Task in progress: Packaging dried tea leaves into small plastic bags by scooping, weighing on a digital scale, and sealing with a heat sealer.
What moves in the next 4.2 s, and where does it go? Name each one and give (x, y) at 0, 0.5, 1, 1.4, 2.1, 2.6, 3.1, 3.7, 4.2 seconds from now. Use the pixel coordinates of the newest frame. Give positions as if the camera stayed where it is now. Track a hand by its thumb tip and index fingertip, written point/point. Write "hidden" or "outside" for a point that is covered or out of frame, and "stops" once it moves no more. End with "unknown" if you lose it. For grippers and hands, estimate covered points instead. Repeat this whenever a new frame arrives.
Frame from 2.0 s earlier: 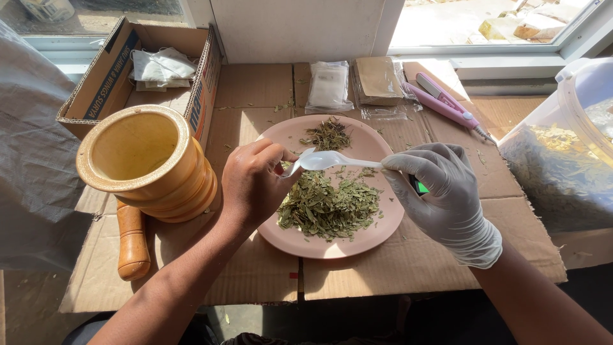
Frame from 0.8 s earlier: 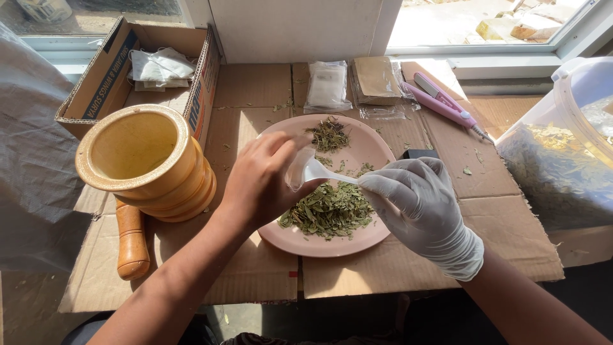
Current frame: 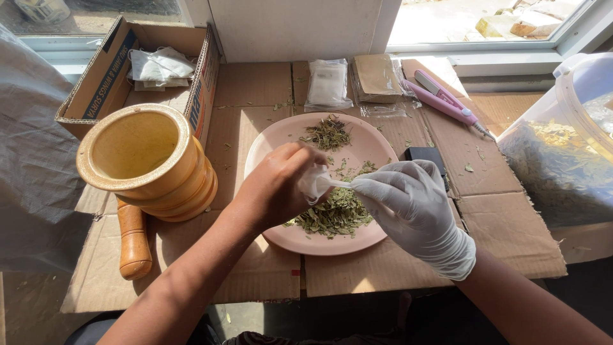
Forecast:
white plastic spoon: (341, 184) (363, 164) (396, 146) (385, 162) (368, 164) (379, 156) (367, 169) (342, 191) (343, 183)
small translucent white tea bag: (313, 183) (296, 171) (288, 167) (290, 168) (290, 168) (297, 173) (306, 177) (307, 173) (298, 165)
left hand: (329, 192)/(321, 167) (316, 186)/(306, 159) (310, 178)/(302, 151) (310, 179)/(304, 151) (310, 176)/(305, 150) (314, 181)/(312, 154) (312, 181)/(311, 163) (306, 172)/(313, 145) (309, 168)/(304, 140)
right hand: (360, 190)/(357, 187) (376, 170)/(387, 153) (409, 136)/(416, 125) (400, 146)/(399, 140) (391, 151)/(387, 147) (404, 144)/(400, 139) (377, 165)/(380, 153) (354, 202)/(356, 196) (354, 199)/(359, 190)

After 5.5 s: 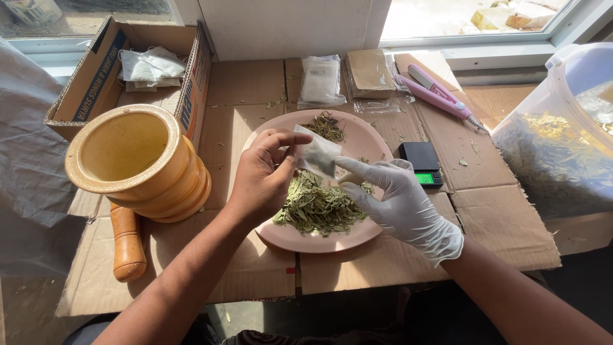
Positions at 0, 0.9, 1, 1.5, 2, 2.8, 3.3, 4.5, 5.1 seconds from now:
small translucent white tea bag: (318, 151) (406, 127) (409, 138) (416, 153) (415, 152) (415, 152) (415, 152) (406, 123) (423, 120)
left hand: (299, 148)/(310, 140) (389, 141)/(397, 117) (395, 150)/(399, 134) (396, 156)/(396, 147) (386, 154)/(389, 142) (382, 158)/(379, 141) (387, 157)/(383, 142) (426, 153)/(392, 122) (422, 113)/(401, 82)
right hand: (338, 188)/(333, 159) (418, 129)/(415, 103) (426, 133)/(422, 109) (429, 147)/(423, 132) (435, 132)/(435, 116) (436, 129)/(433, 119) (435, 130)/(431, 121) (400, 134)/(411, 121) (423, 113)/(428, 96)

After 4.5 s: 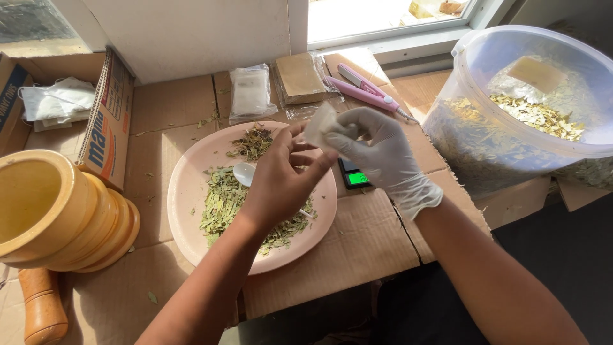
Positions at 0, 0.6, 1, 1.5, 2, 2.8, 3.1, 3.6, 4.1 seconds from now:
small translucent white tea bag: (324, 127) (345, 121) (337, 130) (293, 135) (289, 140) (290, 134) (290, 139) (291, 141) (291, 148)
pink handheld heat sealer: (365, 92) (365, 92) (364, 99) (390, 72) (350, 115) (329, 130) (332, 124) (331, 124) (324, 134)
left hand: (340, 157)/(311, 129) (341, 114)/(318, 86) (334, 123)/(325, 114) (287, 122)/(287, 118) (283, 130)/(274, 116) (283, 135)/(259, 101) (280, 134)/(261, 102) stops
right hand: (323, 139)/(333, 124) (353, 111)/(356, 94) (360, 114)/(370, 94) (385, 93)/(397, 63) (337, 138)/(344, 100) (327, 153)/(327, 114) (331, 145)/(331, 108) (333, 143)/(333, 111) (330, 149)/(327, 122)

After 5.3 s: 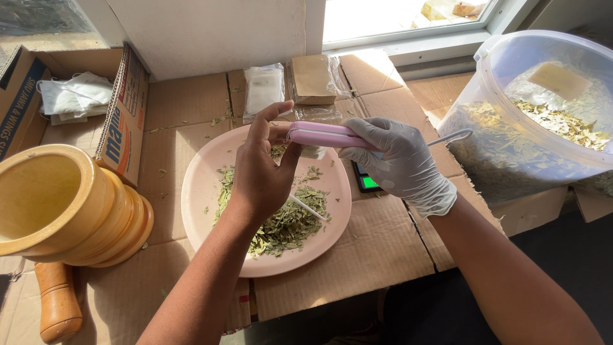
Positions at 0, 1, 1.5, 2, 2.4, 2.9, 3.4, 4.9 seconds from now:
small translucent white tea bag: (310, 149) (312, 155) (311, 157) (318, 157) (319, 157) (321, 157) (323, 157) (326, 153)
left hand: (300, 142)/(290, 105) (322, 152)/(307, 126) (320, 148)/(303, 128) (328, 150)/(308, 129) (337, 152)/(317, 133) (337, 156)/(319, 135) (324, 148)/(317, 139) (320, 148)/(319, 147)
right hand: (345, 151)/(343, 126) (344, 154)/(342, 129) (388, 147)/(403, 117) (404, 132)/(421, 132) (401, 146)/(410, 149) (340, 160)/(332, 129) (343, 149)/(338, 127) (349, 144)/(345, 121)

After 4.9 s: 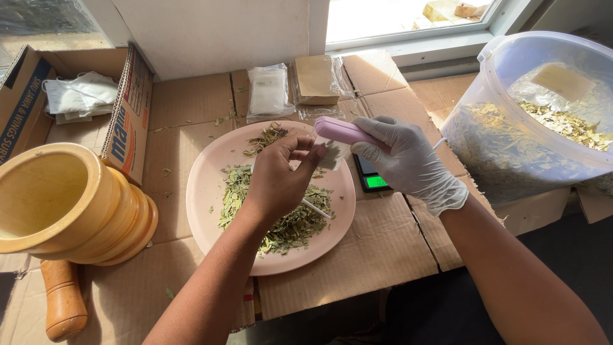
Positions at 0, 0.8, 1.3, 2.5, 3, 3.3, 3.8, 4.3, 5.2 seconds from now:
left hand: (325, 148)/(323, 147) (324, 153)/(321, 139) (330, 155)/(327, 143) (336, 156)/(325, 143) (325, 149)/(318, 139) (326, 148)/(318, 137) (329, 152)/(324, 144) (331, 150)/(324, 152) (333, 158)/(324, 152)
right hand: (353, 144)/(349, 122) (357, 138)/(355, 114) (358, 133)/(357, 111) (355, 144)/(352, 119) stops

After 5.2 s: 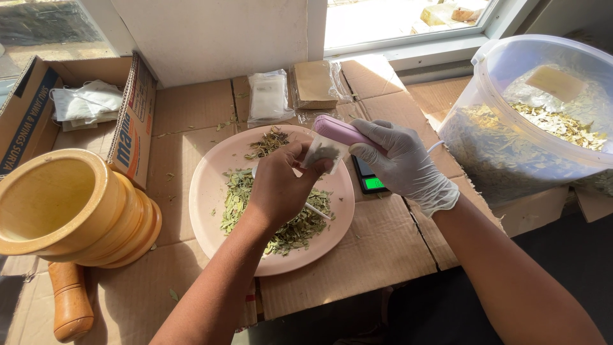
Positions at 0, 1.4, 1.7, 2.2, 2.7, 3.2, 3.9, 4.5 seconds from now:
small translucent white tea bag: (325, 153) (323, 141) (311, 135) (313, 129) (229, 101) (88, 83) (114, 95) (126, 98)
pink handheld heat sealer: (355, 136) (366, 121) (389, 125) (399, 138) stops
left hand: (331, 160)/(323, 155) (326, 158)/(316, 136) (316, 150)/(303, 133) (310, 140)/(309, 130) (219, 111)/(227, 101) (77, 98)/(89, 89) (108, 92)/(110, 85) (126, 107)/(127, 102)
right hand: (353, 146)/(348, 122) (359, 129)/(355, 108) (374, 133)/(391, 110) (332, 159)/(325, 121) (232, 126)/(233, 97) (108, 112)/(80, 70) (120, 92)/(126, 89) (115, 82)/(128, 91)

